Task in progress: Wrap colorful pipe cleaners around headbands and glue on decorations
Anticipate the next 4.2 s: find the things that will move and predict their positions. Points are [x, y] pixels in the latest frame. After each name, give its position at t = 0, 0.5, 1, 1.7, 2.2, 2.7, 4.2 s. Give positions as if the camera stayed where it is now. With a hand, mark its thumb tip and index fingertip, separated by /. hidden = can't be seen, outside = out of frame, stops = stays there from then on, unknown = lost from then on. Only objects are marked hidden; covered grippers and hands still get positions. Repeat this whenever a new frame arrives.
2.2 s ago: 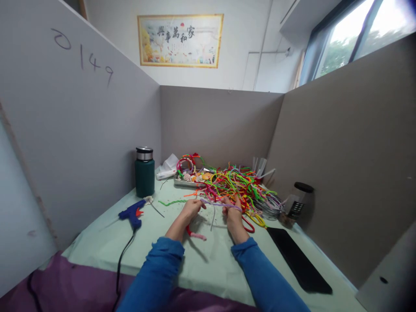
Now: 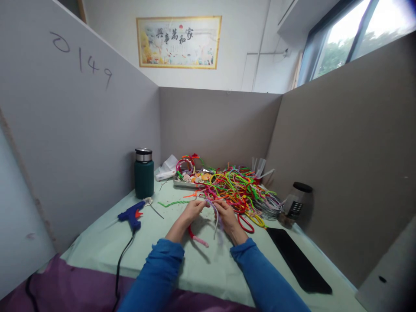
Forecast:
light purple pipe cleaner: [217, 211] [221, 208] [217, 205] [217, 209] [218, 211] [214, 220] [216, 205]
left hand: [209, 201]/[209, 208] [211, 203]/[207, 215] [208, 203]/[206, 208] [208, 204]/[210, 202] [207, 201]/[207, 207] [208, 210]/[208, 216] [210, 206]/[211, 203]
right hand: [214, 205]/[213, 204] [212, 206]/[210, 204] [213, 204]/[214, 210] [210, 208]/[208, 214] [211, 205]/[211, 208] [209, 209]/[207, 204] [211, 204]/[211, 212]

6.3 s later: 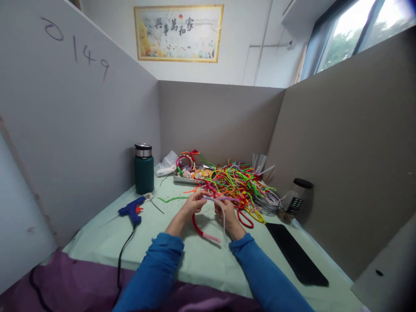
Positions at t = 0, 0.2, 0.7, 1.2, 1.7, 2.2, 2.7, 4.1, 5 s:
headband wrapped in red and pink: [194, 220] [194, 218] [193, 222] [190, 223] [191, 225] [188, 231] [188, 229] [193, 221] [190, 228]
light purple pipe cleaner: [218, 198] [217, 200] [216, 202] [214, 202] [211, 202] [218, 222] [209, 208] [213, 199] [207, 195]
left hand: [209, 202]/[210, 196] [208, 199]/[209, 196] [210, 200]/[211, 197] [206, 197]/[208, 202] [206, 201]/[208, 203] [208, 211]/[211, 213] [206, 206]/[207, 210] [207, 199]/[210, 199] [211, 205]/[210, 210]
right hand: [214, 198]/[217, 204] [213, 201]/[216, 205] [211, 203]/[211, 208] [216, 197]/[213, 201] [210, 204]/[210, 204] [216, 198]/[214, 201] [206, 207]/[207, 209] [210, 204]/[209, 207] [211, 201]/[209, 201]

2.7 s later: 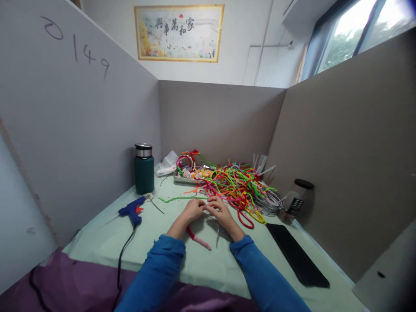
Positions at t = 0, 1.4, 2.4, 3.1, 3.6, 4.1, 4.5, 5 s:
headband wrapped in red and pink: [188, 230] [194, 222] [190, 229] [194, 227] [197, 219] [194, 224] [191, 227] [187, 232]
light purple pipe cleaner: [209, 208] [214, 200] [207, 195] [217, 199] [214, 198] [216, 202] [213, 207] [216, 206]
left hand: [206, 207]/[207, 210] [208, 200]/[210, 199] [212, 205]/[210, 211] [214, 203]/[210, 208] [210, 198]/[208, 198] [211, 199]/[212, 201] [209, 204]/[209, 209] [211, 210]/[209, 217]
right hand: [207, 207]/[208, 210] [211, 204]/[209, 207] [211, 202]/[210, 202] [215, 198]/[217, 204] [212, 203]/[213, 208] unknown

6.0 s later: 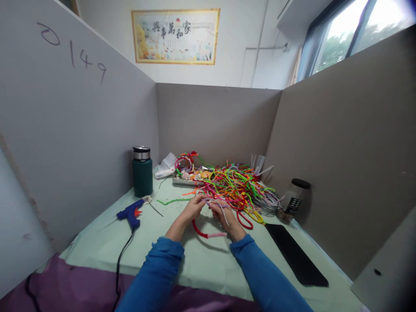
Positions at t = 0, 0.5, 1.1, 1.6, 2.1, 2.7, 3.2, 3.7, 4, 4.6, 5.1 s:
headband wrapped in red and pink: [194, 224] [192, 227] [190, 230] [189, 230] [190, 232] [193, 228] [192, 224] [192, 226] [191, 227] [189, 231] [192, 231]
light purple pipe cleaner: [213, 200] [214, 202] [212, 209] [208, 203] [210, 204] [211, 201] [208, 199] [209, 203] [212, 207] [210, 205] [211, 202]
left hand: [209, 200]/[208, 201] [207, 203]/[211, 202] [206, 204]/[208, 209] [205, 204]/[207, 209] [210, 210]/[209, 215] [210, 204]/[211, 204] [205, 198]/[204, 202] [206, 203]/[208, 206] [207, 203]/[210, 204] [208, 207]/[210, 213] [213, 208]/[212, 208]
right hand: [211, 204]/[213, 210] [212, 205]/[207, 204] [212, 202]/[210, 205] [210, 205]/[206, 205] [211, 203]/[210, 199] [211, 204]/[211, 203] [209, 205]/[207, 203] [211, 204]/[210, 207] [211, 205]/[208, 208] [211, 203]/[210, 202] [213, 201]/[214, 207]

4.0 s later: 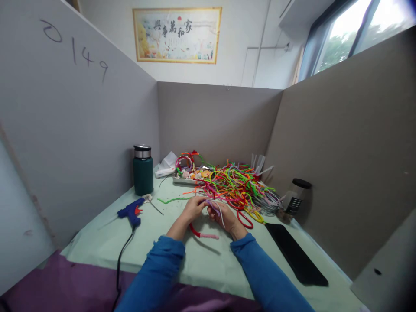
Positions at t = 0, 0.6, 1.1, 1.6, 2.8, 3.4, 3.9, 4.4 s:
light purple pipe cleaner: [212, 206] [210, 204] [211, 201] [209, 199] [208, 199] [211, 204] [208, 199] [208, 201]
left hand: [207, 202]/[211, 203] [209, 206]/[211, 212] [214, 207]/[213, 207] [209, 198]/[207, 201] [207, 202]/[207, 208] [211, 208]/[210, 213] [206, 199]/[208, 200] [207, 202]/[211, 200]
right hand: [212, 204]/[208, 207] [211, 202]/[210, 201] [214, 200]/[215, 206] [210, 202]/[212, 207] [213, 200]/[211, 199] [214, 199]/[214, 203] [210, 203]/[213, 209] [210, 205]/[210, 209]

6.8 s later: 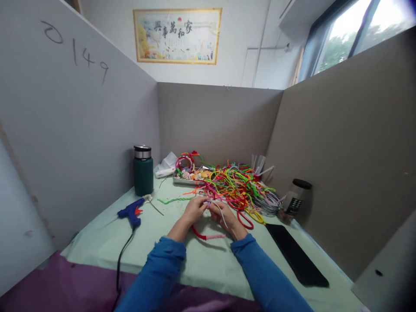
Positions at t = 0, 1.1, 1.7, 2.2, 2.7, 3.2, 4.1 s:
left hand: [206, 204]/[211, 202] [208, 206]/[204, 208] [208, 207]/[208, 208] [210, 207]/[206, 214] [211, 213]/[210, 215] [213, 207]/[210, 210] [204, 203]/[205, 208]

